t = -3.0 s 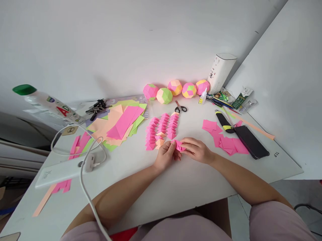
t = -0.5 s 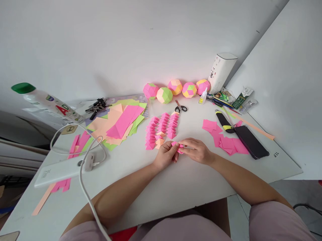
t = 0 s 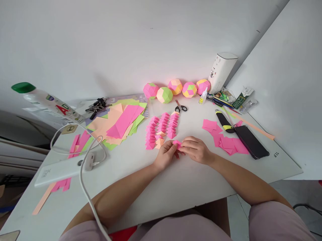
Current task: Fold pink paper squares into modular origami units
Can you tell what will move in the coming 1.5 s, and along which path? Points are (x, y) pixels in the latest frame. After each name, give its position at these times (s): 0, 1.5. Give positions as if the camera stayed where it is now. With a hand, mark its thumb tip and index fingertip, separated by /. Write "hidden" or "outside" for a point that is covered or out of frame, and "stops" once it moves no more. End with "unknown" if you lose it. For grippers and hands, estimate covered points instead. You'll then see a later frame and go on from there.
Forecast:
left hand: (178, 143)/(180, 148) (183, 148)/(183, 149)

